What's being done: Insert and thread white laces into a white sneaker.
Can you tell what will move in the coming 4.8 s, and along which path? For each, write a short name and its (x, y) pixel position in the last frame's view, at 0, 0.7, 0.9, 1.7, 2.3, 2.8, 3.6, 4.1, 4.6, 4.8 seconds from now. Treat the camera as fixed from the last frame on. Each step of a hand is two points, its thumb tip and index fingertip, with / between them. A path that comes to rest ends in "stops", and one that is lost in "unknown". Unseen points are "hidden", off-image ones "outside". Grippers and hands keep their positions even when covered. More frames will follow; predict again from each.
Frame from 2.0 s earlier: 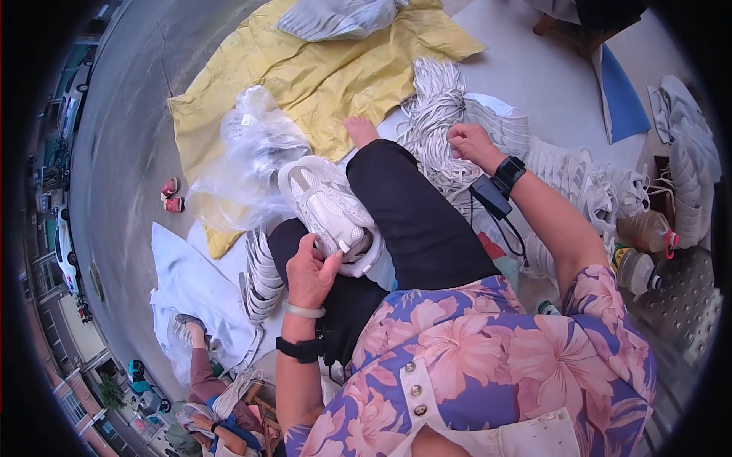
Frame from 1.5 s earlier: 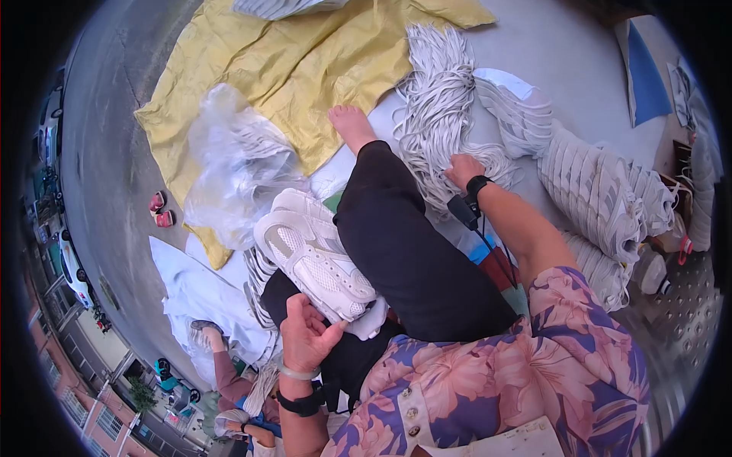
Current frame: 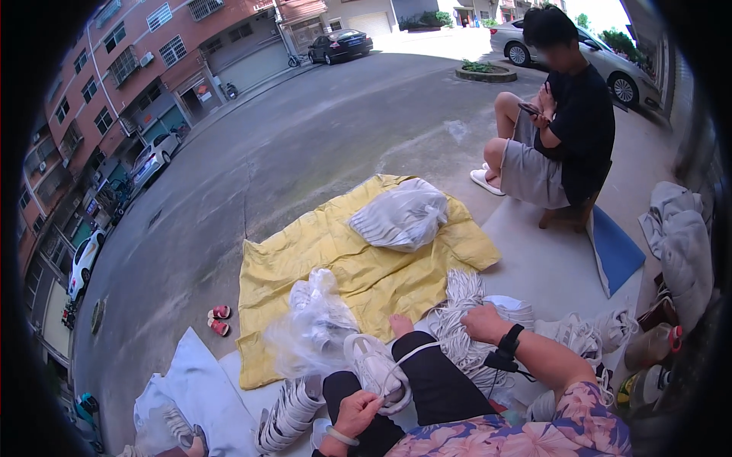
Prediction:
white shoelace: (419, 348) (400, 383) (388, 368) (427, 332) (425, 338) (410, 339) (381, 332) stops
left hand: (380, 400)/(381, 402) (392, 398)/(389, 399) (392, 392)/(391, 391) (383, 388)/(370, 378) (385, 390)/(366, 382) (379, 395)/(367, 383) (383, 399)/(372, 382) (383, 400)/(374, 383) (367, 370)/(359, 366) (370, 370)/(363, 366)
right hand: (468, 328)/(472, 326) (416, 376)/(416, 373) (396, 385)/(390, 380) (463, 297)/(464, 303) (430, 338)/(432, 339) (376, 358)/(378, 356) (380, 359)/(383, 360) (382, 361)/(387, 363) (373, 357)/(376, 353) (378, 356)/(379, 353)

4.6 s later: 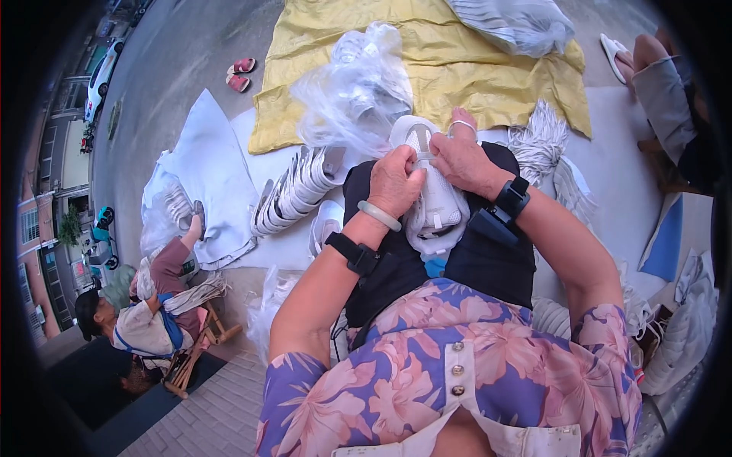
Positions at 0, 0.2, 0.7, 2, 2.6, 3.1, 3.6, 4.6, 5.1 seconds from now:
white shoelace: (462, 123) (464, 123) (461, 122) (441, 156) (438, 157) (417, 161) (425, 161) (422, 169) (420, 175)
left hand: (420, 169)/(412, 160) (423, 171)/(415, 161) (429, 176)/(425, 162) (381, 156)/(373, 158) (430, 161)/(424, 159) (339, 168)/(333, 170) (368, 184)/(374, 162) (143, 189)/(143, 187) (77, 205)/(76, 196)
right hand: (436, 155)/(441, 151) (442, 156)/(445, 152) (446, 160)/(445, 149) (480, 156)/(480, 147) (448, 164)/(452, 157) (468, 159)/(475, 152) (486, 155)/(490, 152) (660, 177)/(662, 181) unknown

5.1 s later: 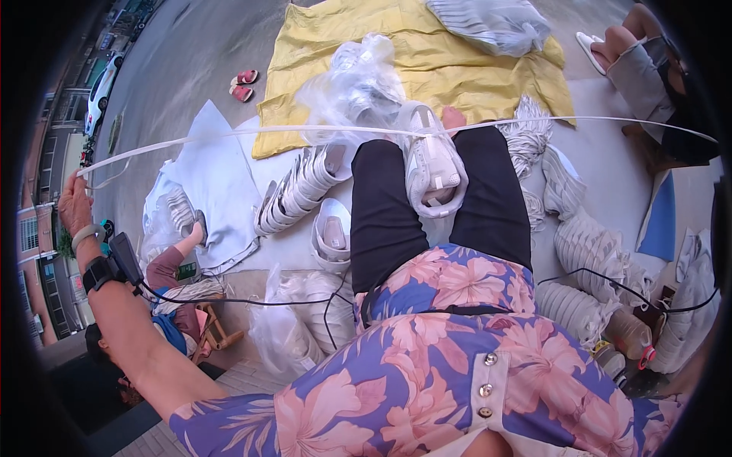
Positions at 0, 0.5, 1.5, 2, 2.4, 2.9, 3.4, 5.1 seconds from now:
white shoelace: (423, 134) (402, 139) (486, 93) (615, 74) (455, 112) (423, 134) (420, 138) (412, 140)
right hand: (707, 202)/(707, 198) (490, 133)/(492, 131) unknown

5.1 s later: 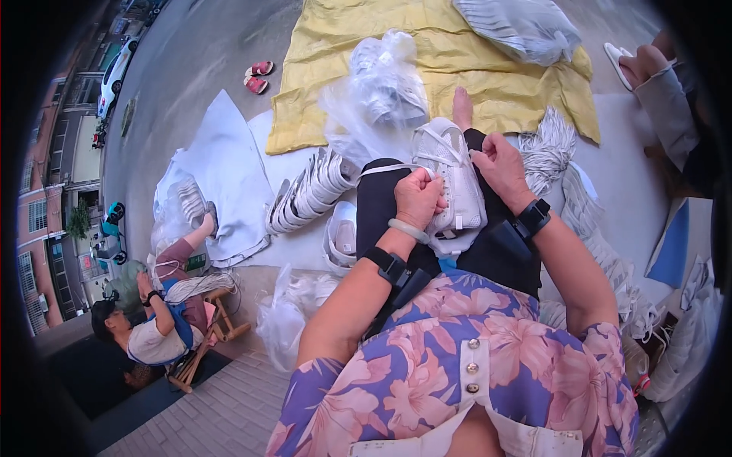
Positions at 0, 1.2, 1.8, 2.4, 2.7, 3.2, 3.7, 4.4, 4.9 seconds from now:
white sneaker: (451, 185) (451, 185) (442, 186) (439, 188) (437, 189) (439, 189) (437, 190) (437, 190) (431, 191)
white shoelace: (432, 161) (449, 168) (439, 164) (437, 162) (432, 162) (435, 163) (427, 166) (430, 173) (427, 175)
left hand: (441, 179)/(442, 183) (430, 169)/(431, 173) (426, 158)/(426, 165) (425, 160)/(419, 163) (422, 161)/(416, 167) (434, 174)/(422, 160) (423, 187)/(418, 175) (420, 190)/(415, 181) (417, 183)/(416, 171)
right hand: (473, 154)/(487, 151) (527, 178)/(527, 175) (443, 201)/(445, 178) (435, 206)/(440, 173) (437, 204)/(439, 173) (438, 202)/(446, 172) (438, 200)/(444, 166) (434, 190)/(448, 158) (434, 183)/(439, 165)

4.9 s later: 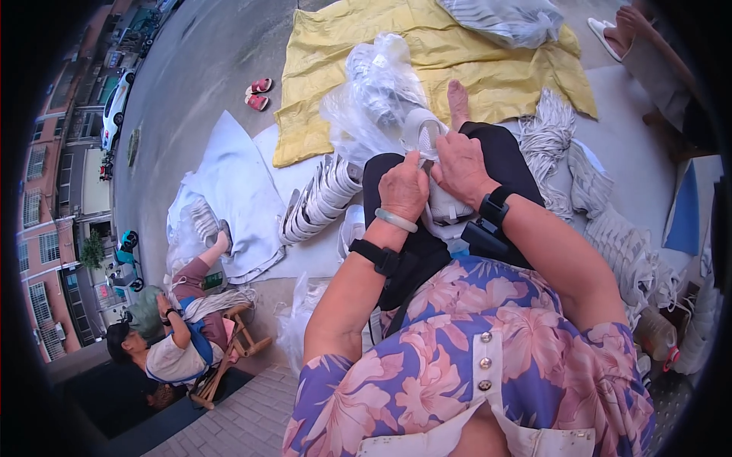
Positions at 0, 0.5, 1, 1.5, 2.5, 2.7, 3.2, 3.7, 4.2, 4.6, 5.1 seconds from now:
white shoelace: (429, 160) (435, 159) (427, 159) (441, 175) (494, 185) (478, 176) (446, 160) (445, 161) (449, 169) (475, 197) (475, 200)
left hand: (419, 169)/(417, 157) (421, 166)/(425, 158) (423, 168)/(431, 162) (423, 166)/(415, 151) (436, 163)/(432, 146) (430, 154)/(419, 140) (406, 139)/(391, 131) (405, 131)/(401, 118) (399, 139)/(400, 125) (425, 158)/(425, 133) (423, 168)/(419, 140)
right hand: (436, 168)/(439, 150) (444, 166)/(448, 149) (441, 170)/(444, 172) (464, 216)/(477, 214) (611, 276)/(614, 286) (575, 234)/(581, 235) (480, 183)/(483, 173) (481, 187)/(484, 187) (490, 208)/(489, 201) (548, 269)/(543, 254) (557, 291)/(549, 276)

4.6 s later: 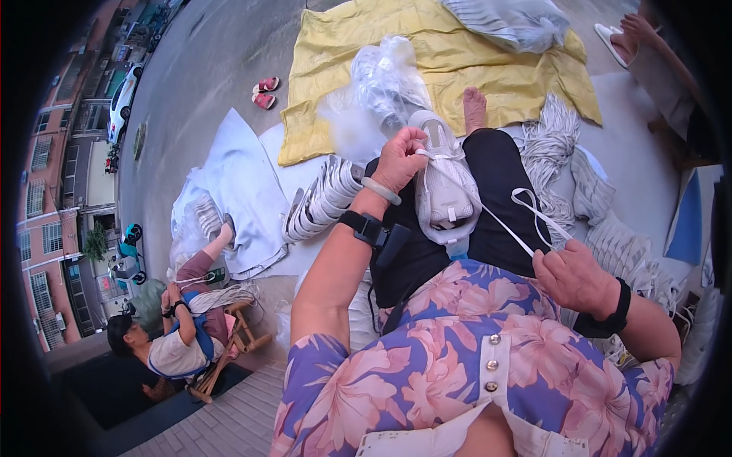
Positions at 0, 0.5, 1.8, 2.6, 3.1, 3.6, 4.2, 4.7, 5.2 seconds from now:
white shoelace: (475, 201) (474, 204) (472, 215) (479, 225) (477, 225) (475, 225) (474, 225) (468, 220) (469, 221)
left hand: (427, 161)/(427, 137) (425, 171)/(421, 143) (450, 169)/(411, 117) (444, 163)/(410, 116) (444, 163)/(412, 118) (446, 164)/(415, 119) (444, 165)/(416, 121) (435, 165)/(413, 126) (445, 167)/(443, 168)
right hand: (545, 275)/(539, 260) (552, 298)/(545, 282) (464, 178)/(464, 154) (469, 167)/(466, 156) (467, 169)/(464, 156) (469, 168)/(470, 157) (470, 170)/(465, 156) (462, 167)/(458, 163) (459, 164)/(455, 162)

